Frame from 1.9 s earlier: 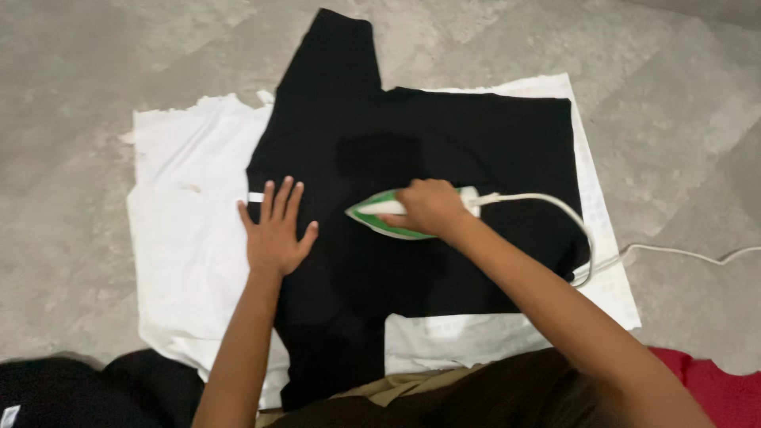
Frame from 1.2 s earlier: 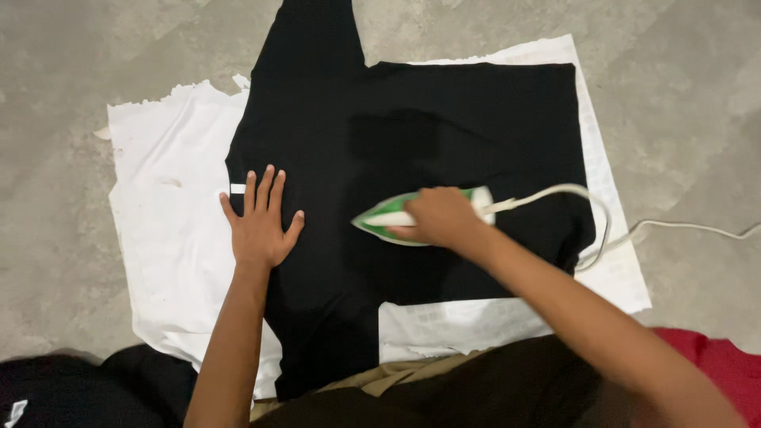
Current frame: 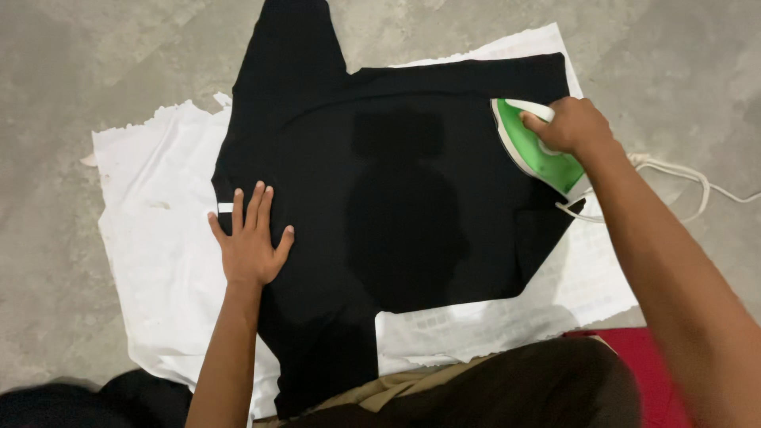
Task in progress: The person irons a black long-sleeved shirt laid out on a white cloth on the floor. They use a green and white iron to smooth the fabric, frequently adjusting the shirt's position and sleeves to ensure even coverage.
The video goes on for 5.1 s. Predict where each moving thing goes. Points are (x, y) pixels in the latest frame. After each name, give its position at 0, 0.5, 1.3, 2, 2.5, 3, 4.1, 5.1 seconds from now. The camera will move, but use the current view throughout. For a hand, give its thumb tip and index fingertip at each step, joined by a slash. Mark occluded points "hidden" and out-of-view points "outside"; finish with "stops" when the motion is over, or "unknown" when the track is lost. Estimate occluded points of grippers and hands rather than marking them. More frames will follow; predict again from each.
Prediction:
green and white iron: (541, 145) (399, 156) (381, 171) (528, 190) (485, 205) (495, 260) (366, 203) (330, 172)
left hand: (290, 228)/(270, 189) (290, 228)/(271, 190) (287, 229)/(266, 190) (289, 230)/(267, 190) (294, 230)/(274, 190) (291, 231)/(274, 193) (293, 244)/(277, 207) (289, 247)/(283, 208)
right hand: (519, 116)/(550, 127) (364, 143)/(396, 137) (344, 177)/(374, 164) (502, 199)/(527, 193) (453, 226)/(480, 209) (462, 278)/(488, 262) (327, 203)/(352, 192) (282, 167)/(319, 153)

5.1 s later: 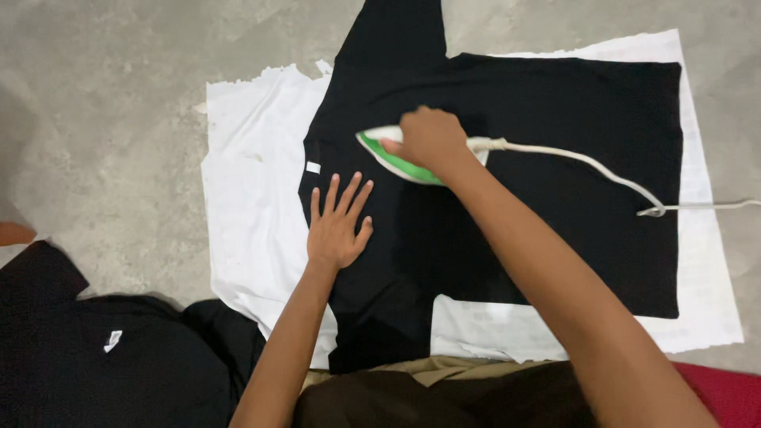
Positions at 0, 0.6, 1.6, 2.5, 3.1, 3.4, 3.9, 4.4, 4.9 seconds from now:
green and white iron: (421, 155) (615, 200) (572, 239) (492, 154) (649, 194) outside outside (733, 179) (730, 176)
left hand: (370, 220)/(370, 182) (370, 221)/(371, 185) (371, 219)/(377, 185) (362, 218)/(368, 183) (363, 219)/(369, 184) (372, 222)/(375, 186) (367, 219)/(370, 185) (361, 227)/(357, 193) (326, 245)/(314, 214)
right hand: (379, 143)/(412, 135) (593, 185)/(623, 191) (541, 246)/(569, 239) (455, 150)/(481, 146) (643, 160)/(664, 178) outside outside (747, 206)/(742, 197) (723, 213)/(736, 194)

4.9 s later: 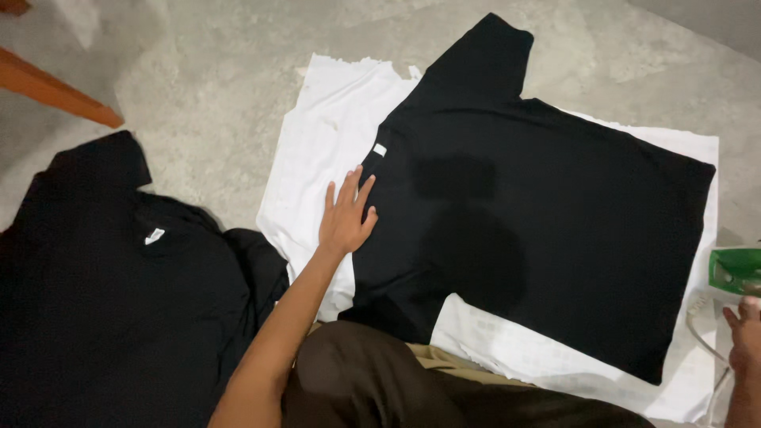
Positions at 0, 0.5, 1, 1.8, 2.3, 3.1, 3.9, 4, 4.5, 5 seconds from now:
green and white iron: (737, 271) (532, 173) (430, 149) (428, 153) (441, 193) (404, 190) (443, 181) (442, 169) (429, 165) (419, 161)
left hand: (374, 206)/(372, 176) (370, 209)/(372, 178) (371, 209)/(373, 177) (369, 209)/(372, 178) (370, 208)/(369, 175) (370, 213)/(354, 175) (390, 181)/(386, 152) (389, 181)/(388, 154) (385, 182)/(382, 160) (369, 195)/(368, 175)
right hand: (723, 303)/(739, 289) (542, 173)/(552, 179) (411, 129)/(437, 133) (407, 137)/(435, 140) (423, 177)/(452, 182) (385, 176)/(415, 178) (433, 160)/(457, 172) (430, 150)/(455, 159) (411, 147)/(438, 150) (399, 144)/(426, 143)

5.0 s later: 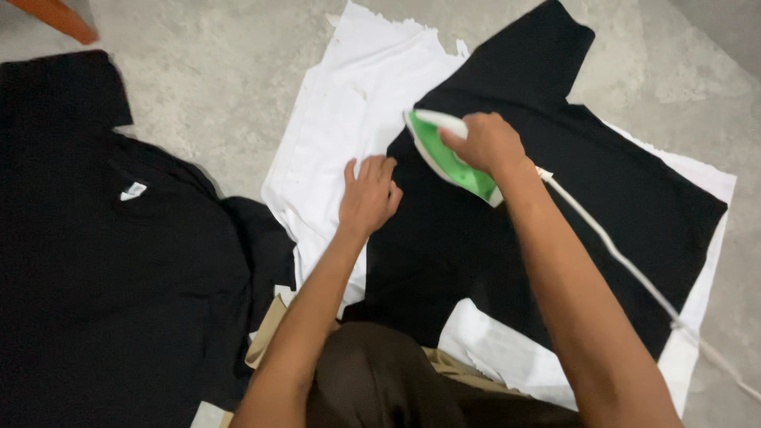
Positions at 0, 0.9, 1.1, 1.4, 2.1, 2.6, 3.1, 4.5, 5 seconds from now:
green and white iron: (454, 155) (451, 169) (452, 163) (458, 164) (467, 140) (451, 228) (440, 184) (470, 150) (476, 165)
left hand: (393, 183)/(395, 161) (393, 186)/(394, 175) (394, 186)/(395, 173) (396, 185)/(403, 163) (395, 184)/(404, 162) (388, 185)/(390, 145) (387, 181)/(383, 149) (405, 173)/(414, 146) (395, 182)/(394, 164)
right hand: (438, 133)/(464, 135) (427, 147)/(456, 147) (431, 139)/(459, 142) (436, 139)/(462, 142) (452, 108)/(477, 121) (437, 197)/(463, 209) (427, 153)/(451, 165) (444, 128)/(469, 128) (437, 146)/(458, 141)

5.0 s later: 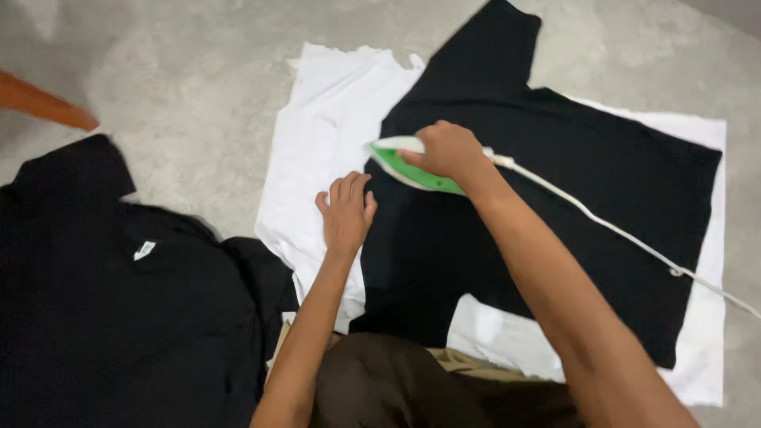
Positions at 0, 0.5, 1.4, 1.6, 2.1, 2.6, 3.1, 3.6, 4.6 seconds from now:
green and white iron: (426, 165) (519, 181) outside outside outside outside outside outside hidden
black T-shirt: (529, 212) (529, 212) (529, 212) (529, 212) (528, 208) (511, 192) (517, 201) (524, 214) (540, 234)
left hand: (370, 195)/(366, 178) (382, 205)/(390, 186) (376, 205)/(361, 174) (372, 203)/(356, 180) (375, 191)/(363, 182) (376, 187)/(369, 183) (381, 192)/(375, 192) (378, 193)/(372, 182) (388, 218)/(379, 205)
right hand: (399, 154)/(421, 145) (458, 160)/(473, 161) outside outside outside (542, 196)/(573, 184) (697, 256)/(711, 239) (663, 287)/(689, 262) (497, 146)/(501, 148)

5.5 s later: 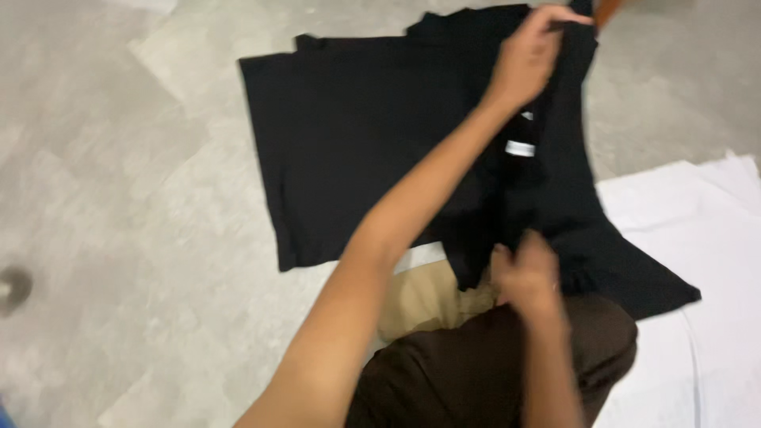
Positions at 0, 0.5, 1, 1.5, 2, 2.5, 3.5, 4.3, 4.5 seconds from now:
black T-shirt: (541, 202) (186, 270) (380, 170) (446, 153) (437, 160) (430, 161) (411, 157) (413, 141) (415, 137)
left hand: (557, 31)/(579, 20) (30, 163)/(25, 160) (388, 15)/(392, 11) (511, 61)/(530, 33) (363, 175)/(356, 157) (356, 189)/(341, 172) (307, 137)/(283, 132) (408, 55)/(403, 39) (436, 43)/(419, 8)
right hand: (501, 250)/(525, 237) (177, 381)/(178, 383) (445, 193)/(447, 208) (545, 195)/(546, 195) (438, 216)/(436, 205) (357, 207)/(373, 220) (333, 251)/(342, 252) (477, 214)/(473, 209) (507, 211)/(525, 201)

